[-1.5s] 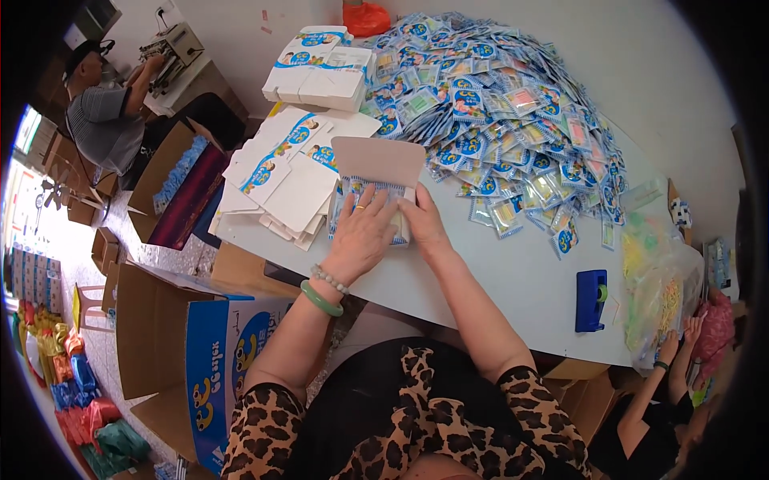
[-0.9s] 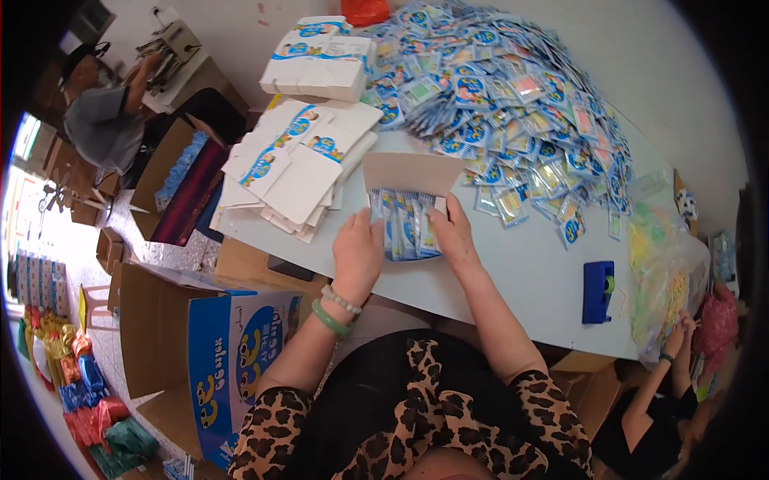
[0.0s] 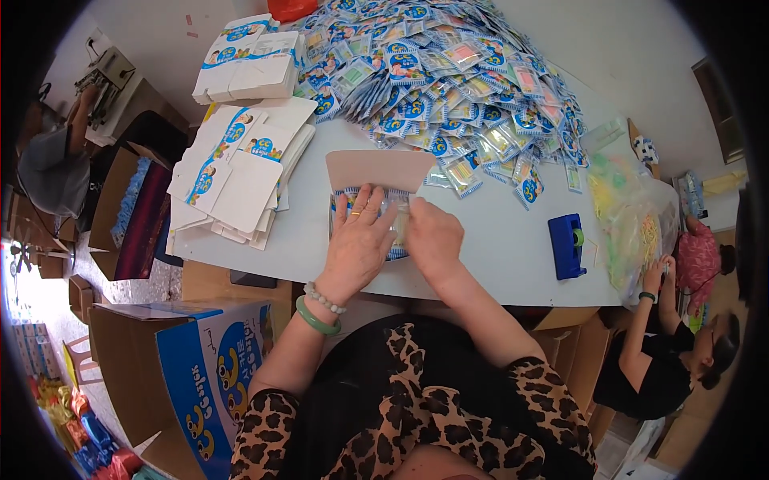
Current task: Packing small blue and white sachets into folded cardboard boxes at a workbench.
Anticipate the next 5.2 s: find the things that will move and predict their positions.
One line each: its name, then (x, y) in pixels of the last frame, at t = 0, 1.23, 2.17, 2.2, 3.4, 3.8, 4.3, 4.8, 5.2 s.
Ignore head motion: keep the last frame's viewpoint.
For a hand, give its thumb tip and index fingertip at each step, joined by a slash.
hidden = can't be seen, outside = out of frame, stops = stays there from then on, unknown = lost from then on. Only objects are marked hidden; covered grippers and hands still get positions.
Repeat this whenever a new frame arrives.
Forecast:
white and blue box of sachets: (373, 218) (365, 219) (363, 219) (364, 220) (380, 224) (383, 230) (385, 227) (390, 217) (387, 218)
left hand: (389, 233)/(393, 208) (399, 216)/(396, 217) (393, 241)/(383, 207) (394, 241)/(384, 206) (356, 211)/(340, 180) (351, 234)/(364, 214) (359, 271)/(375, 229) (386, 248)/(390, 215) (395, 251)/(388, 211)
right hand: (412, 220)/(412, 219) (404, 208)/(391, 184) (393, 208)/(402, 184) (393, 208)/(403, 184) (406, 212)/(399, 191) (411, 223)/(399, 215) (420, 249)/(399, 222) (422, 242)/(405, 220) (418, 249)/(406, 215)

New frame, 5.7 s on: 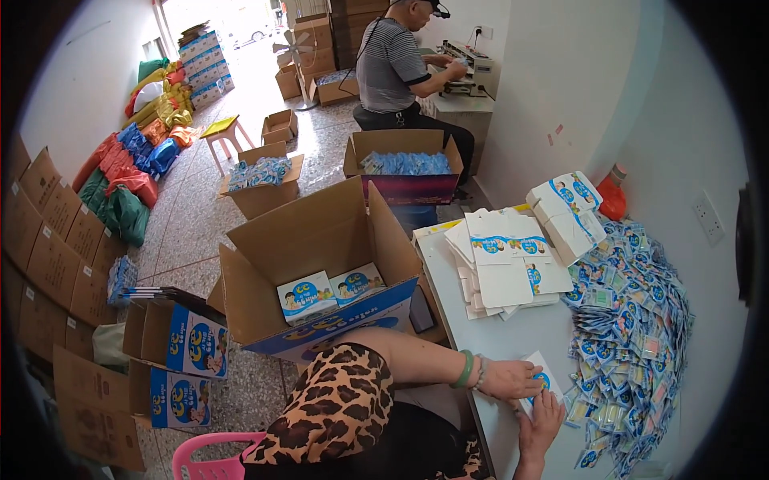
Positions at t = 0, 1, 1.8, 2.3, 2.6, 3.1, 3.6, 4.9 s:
left hand: (513, 406)/(534, 388) (510, 400)/(529, 390) (496, 385)/(516, 381) (493, 383)/(513, 383) (493, 378)/(510, 379) (494, 382)/(511, 376) (501, 384)/(524, 377) (502, 398)/(531, 381)
right hand: (521, 416)/(539, 396) (520, 417)/(531, 398) (519, 415)/(526, 399) (512, 417)/(523, 401) (509, 411)/(521, 393) (512, 410)/(522, 392) (520, 407)/(527, 391) (524, 403)/(530, 390)

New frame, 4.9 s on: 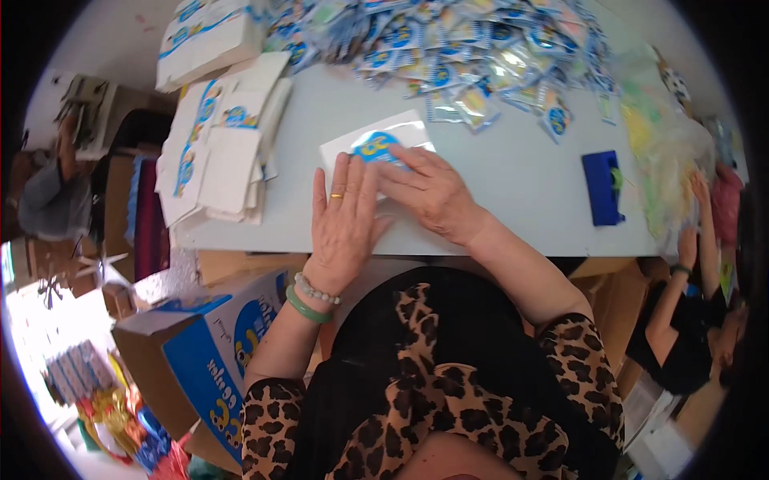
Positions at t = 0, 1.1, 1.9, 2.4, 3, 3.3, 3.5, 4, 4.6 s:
white and blue box of sachets: (377, 154) (366, 153) (373, 151) (376, 150) (378, 140) (378, 140) (377, 139) (380, 138) (303, 168)
piece of clear tape: hidden (604, 192) (597, 223) (593, 234) (403, 166) (405, 167) (405, 168) hidden hidden
left hand: (379, 215)/(369, 173) (375, 188)/(357, 158) (376, 185)/(360, 154) (383, 191)/(374, 157) (395, 180)/(383, 155) (388, 190)/(395, 166) (391, 190)/(399, 162) (404, 156)/(394, 131) (303, 189)/(271, 128)
right hand: (399, 193)/(381, 180) (607, 199)/(604, 197) (601, 224)/(599, 223) (590, 236)/(588, 237) (404, 171)/(406, 166) (406, 168)/(416, 164) (410, 172)/(419, 168) (422, 173)/(427, 167) (433, 153)/(437, 149)

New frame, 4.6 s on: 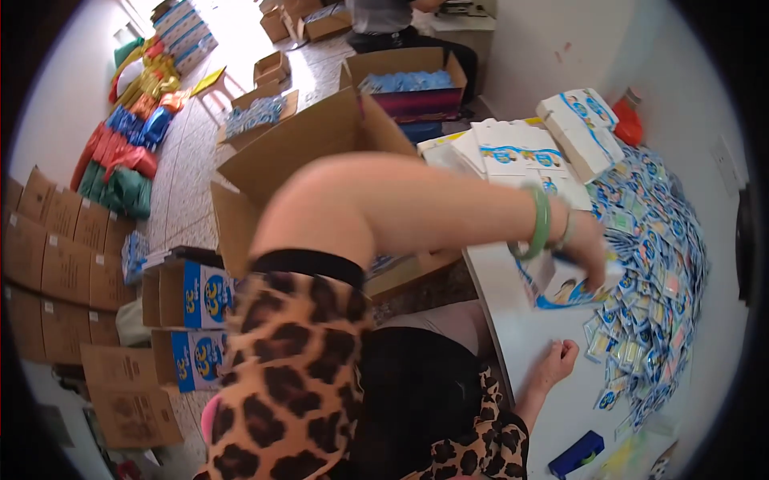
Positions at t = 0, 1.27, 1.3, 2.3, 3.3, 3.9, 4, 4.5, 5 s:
white and blue box of sachets: (571, 276) (366, 195) (367, 195) (364, 202) (351, 200) (361, 191) stops
white and blue folding box blank: (519, 158) (519, 158) (519, 158) (519, 158) (519, 158) (521, 170) (521, 176) (505, 247) (533, 288)
left hand: (584, 290)/(585, 246) (370, 218)/(377, 184) (371, 217)/(378, 185) (370, 224)/(368, 187) (345, 228)/(338, 203) (366, 160)/(366, 155) (401, 166)/(401, 157) (482, 272)/(487, 267) (502, 292)/(512, 272)
right hand: (559, 342)/(561, 344) (562, 355)/(564, 354) (562, 355)/(564, 354) (558, 354)/(560, 353) (502, 242)/(519, 207) (501, 225)/(508, 206) (509, 229)/(510, 215) (484, 326)/(489, 314) (572, 338)/(577, 318)

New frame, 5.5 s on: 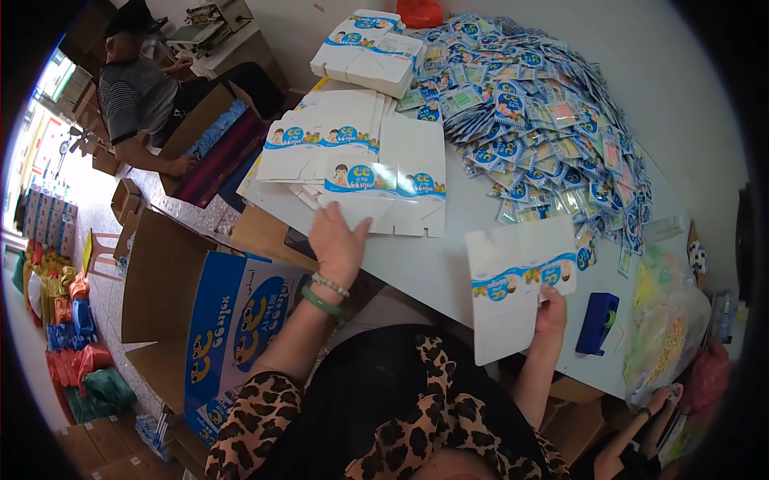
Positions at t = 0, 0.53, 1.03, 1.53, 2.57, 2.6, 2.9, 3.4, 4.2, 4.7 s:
white and blue folding box blank: (519, 286) (514, 280) (527, 247) (435, 204) (430, 267) (428, 267) (429, 270) (449, 197) (443, 223) (456, 236)
white and blue folding box blank: (387, 180) (385, 188) (339, 137) (351, 146) stops
left hand: (362, 225)/(336, 207) (348, 224)/(331, 216) (299, 175)/(270, 157) (405, 231)/(435, 225) (414, 232)/(399, 223) (418, 234)/(401, 229) (421, 243)/(406, 244) (406, 242)/(403, 234) (426, 241)/(412, 212) (409, 256)/(413, 226)
right hand: (540, 285)/(537, 267) (539, 292)/(536, 274) (538, 273)/(535, 257) (436, 262)/(428, 230) (476, 261)/(477, 235) (475, 261)/(475, 234) (478, 268)/(477, 245) (489, 240)/(488, 229) (459, 272)/(464, 243) (519, 253)/(528, 236)

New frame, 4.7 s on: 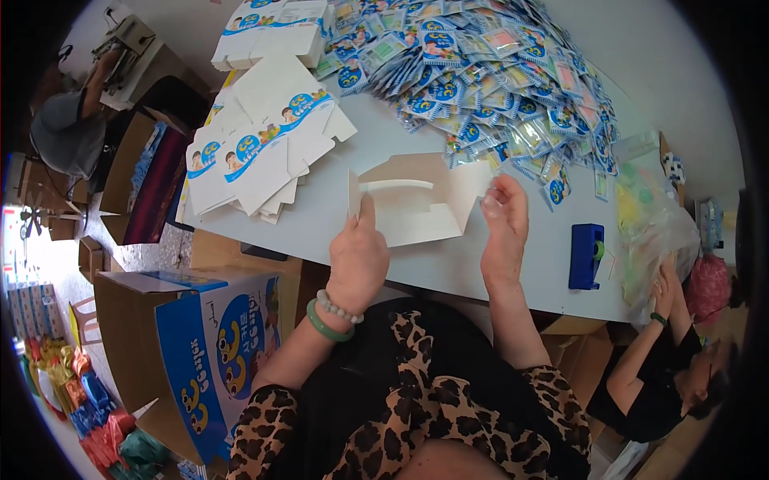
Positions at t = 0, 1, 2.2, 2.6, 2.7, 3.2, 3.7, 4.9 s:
white and blue folding box blank: (415, 202) (412, 239) (416, 248) (415, 260) (416, 260) (417, 271) (424, 276) (358, 220)
left hand: (368, 234)/(365, 200) (381, 220)/(378, 194) (392, 218)/(382, 201) (392, 226)/(386, 209) (391, 226)/(386, 207) (399, 237)/(393, 216) (408, 241)/(406, 217) (340, 290)/(313, 254)
right hand: (491, 205)/(497, 185) (446, 235)/(441, 202) (429, 226)/(422, 205) (436, 243)/(430, 218) (453, 243)/(448, 218) (439, 257)/(432, 232) (424, 249)/(425, 225) (395, 257)/(390, 259)

